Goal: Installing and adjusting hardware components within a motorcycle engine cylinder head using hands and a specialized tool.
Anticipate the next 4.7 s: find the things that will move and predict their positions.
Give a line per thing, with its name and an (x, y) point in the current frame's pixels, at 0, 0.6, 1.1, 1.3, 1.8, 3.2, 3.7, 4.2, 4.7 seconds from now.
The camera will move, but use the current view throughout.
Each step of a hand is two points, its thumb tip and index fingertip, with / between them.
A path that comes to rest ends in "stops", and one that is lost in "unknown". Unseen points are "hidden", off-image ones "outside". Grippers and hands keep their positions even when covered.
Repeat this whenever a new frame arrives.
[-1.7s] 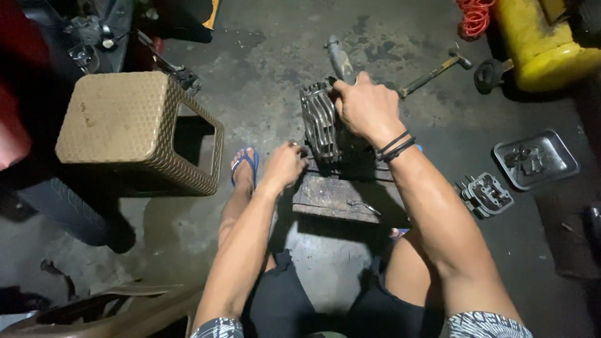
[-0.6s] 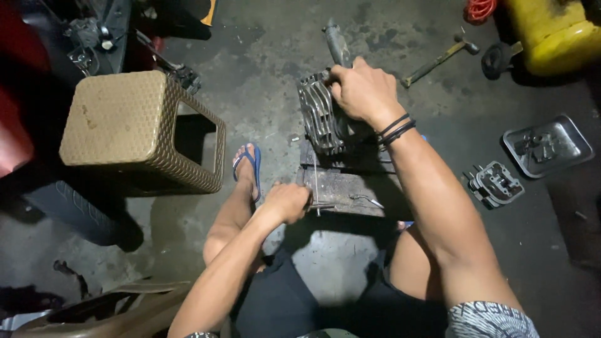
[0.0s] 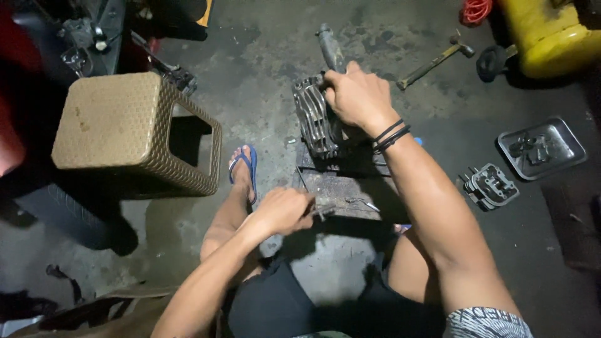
finned motorcycle cylinder head: (325, 118) (327, 118) (332, 133) (324, 131) (323, 131) (330, 126) (331, 123) (342, 114) (343, 113)
metal scraper with gray handle: (335, 60) (335, 61) (334, 65) (327, 69) (326, 72) (332, 92) (275, 88) (272, 143) (302, 148)
T-handle socket wrench: (311, 194) (340, 180) (377, 161) stops
left hand: (306, 220)/(302, 205) (368, 192)/(364, 193) (320, 96)/(316, 102) (334, 59)/(304, 28) (332, 49)/(316, 28) (294, 50)/(286, 43) (221, 104)/(215, 118) (254, 161)/(251, 171) (311, 156)/(300, 146)
right hand: (332, 90)/(331, 82) (330, 91)/(329, 86) (333, 96)/(331, 93) (329, 101)/(334, 98) (329, 100)/(333, 95) (351, 102)/(349, 66) (325, 100)/(342, 85) (357, 87)/(365, 73) (361, 90)/(368, 74)

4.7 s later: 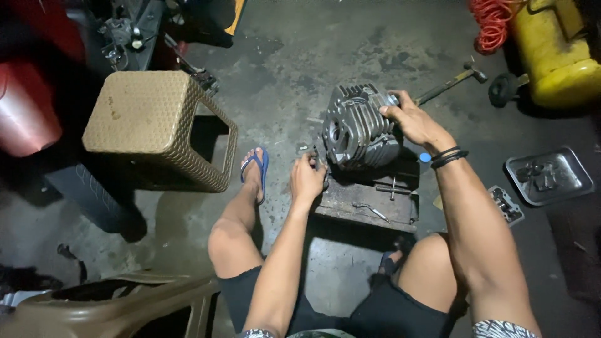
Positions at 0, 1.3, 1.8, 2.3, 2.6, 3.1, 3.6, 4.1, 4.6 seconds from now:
finned motorcycle cylinder head: (362, 128) (357, 130) (353, 132) (355, 136) (356, 135) (356, 134) (359, 134) (364, 149) (364, 146)
small thin metal tool: hidden hidden hidden hidden (419, 121) (426, 121) (398, 159) (377, 179) (373, 174)
left hand: (324, 167)/(315, 156) (331, 181)/(319, 168) (312, 131)/(309, 103) (359, 158)/(335, 111) (359, 158)/(335, 112) (368, 146)/(339, 115) (361, 123)/(341, 122) (376, 123)/(359, 105) (376, 120)/(359, 106)
right hand: (381, 107)/(388, 93) (368, 109)/(382, 96) (365, 125)/(384, 105) (378, 117)/(388, 105) (430, 118)/(414, 117) (420, 114)/(426, 105) (398, 158)/(401, 156) (375, 180)/(377, 183) (373, 176)/(375, 178)

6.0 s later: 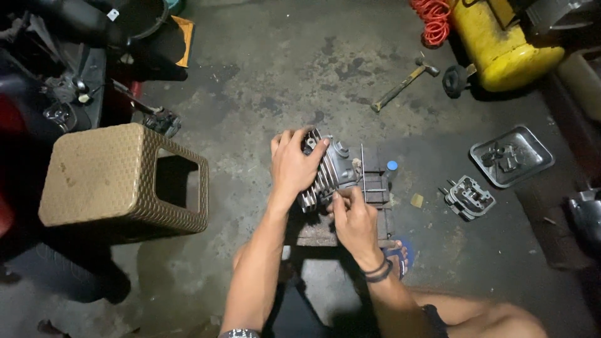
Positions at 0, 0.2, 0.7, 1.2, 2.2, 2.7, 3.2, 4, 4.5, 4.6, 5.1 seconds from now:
small thin metal tool: (336, 192) (337, 192) (337, 198) (335, 191) (333, 187) (336, 196) (333, 188) (337, 193) (336, 190) (336, 187) (349, 170)
left hand: (327, 142)/(312, 130) (327, 142)/(312, 130) (326, 141)/(312, 129) (326, 141)/(312, 130) (322, 138)/(311, 130) (322, 137)/(311, 129) (323, 138)/(311, 128) (322, 138)/(309, 130) (321, 137)/(308, 129) (322, 137)/(308, 128) (307, 137)/(306, 131)
right hand: (336, 195)/(335, 196) (336, 195)/(337, 198) (340, 203)/(340, 203) (335, 193)/(334, 194) (334, 190)/(335, 191) (338, 202)/(340, 203) (336, 191)/(335, 191) (341, 200)/(339, 193) (340, 198)/(339, 190) (342, 193)/(341, 185) (346, 172)/(344, 163)

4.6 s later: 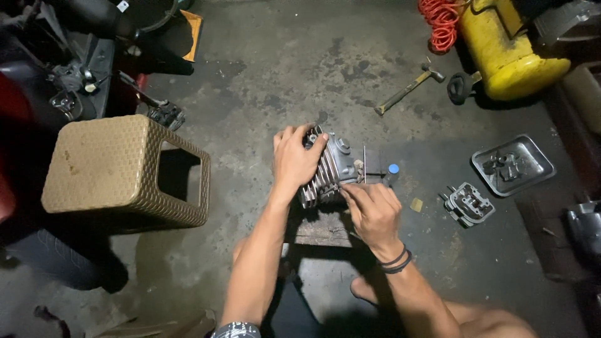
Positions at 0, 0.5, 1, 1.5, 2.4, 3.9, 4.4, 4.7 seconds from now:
small thin metal tool: (339, 188) (352, 171) (336, 154) (331, 147) (330, 142) stops
left hand: (326, 137)/(313, 128) (312, 136)/(311, 130) (308, 140)/(312, 129) stops
right hand: (344, 193)/(343, 186) (349, 173)/(347, 164) (337, 157)/(337, 152) (334, 150)/(338, 144) (336, 151)/(337, 143) (335, 148)/(336, 150) (347, 171)/(343, 168) (335, 147)/(336, 145)

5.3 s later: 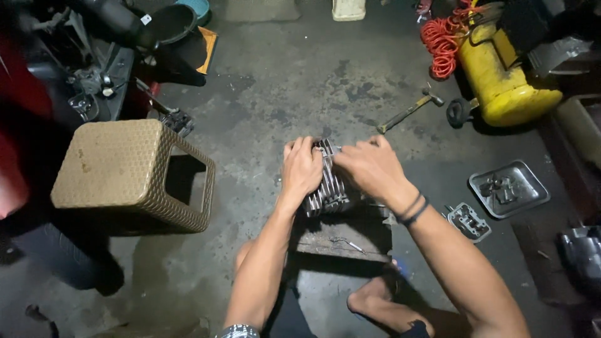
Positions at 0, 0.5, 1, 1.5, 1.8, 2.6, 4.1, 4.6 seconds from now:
small thin metal tool: (334, 156) (344, 163) (354, 171) (354, 178) (340, 162) (337, 155) (334, 162) (335, 163)
left hand: (317, 152)/(317, 150) (317, 149)/(316, 146) (315, 153)/(314, 151) (311, 155)/(310, 136) (310, 158)/(313, 142) stops
right hand: (343, 164)/(340, 163) (341, 169)/(343, 166) (361, 179)/(359, 171) (360, 182)/(355, 175) (345, 167)/(344, 161) (341, 161)/(347, 158) (337, 170)/(336, 162) (341, 170)/(338, 163)

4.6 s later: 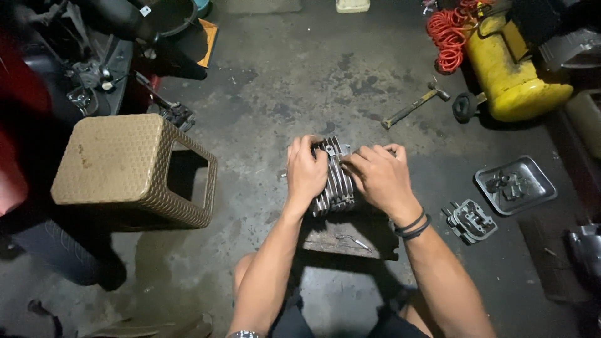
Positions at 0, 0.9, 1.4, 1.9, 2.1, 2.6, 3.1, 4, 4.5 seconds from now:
small thin metal tool: (342, 161) (342, 153) (345, 154) (345, 155) (345, 157) (345, 153) (349, 175) (342, 153) (342, 152)
right hand: (348, 169)/(345, 162) (349, 162)/(345, 152) (347, 162)/(347, 155) (350, 163)/(350, 157) (349, 164)/(351, 159) (349, 161)/(351, 153) (350, 180)/(352, 177) (344, 158)/(348, 154) (346, 160)/(349, 152)

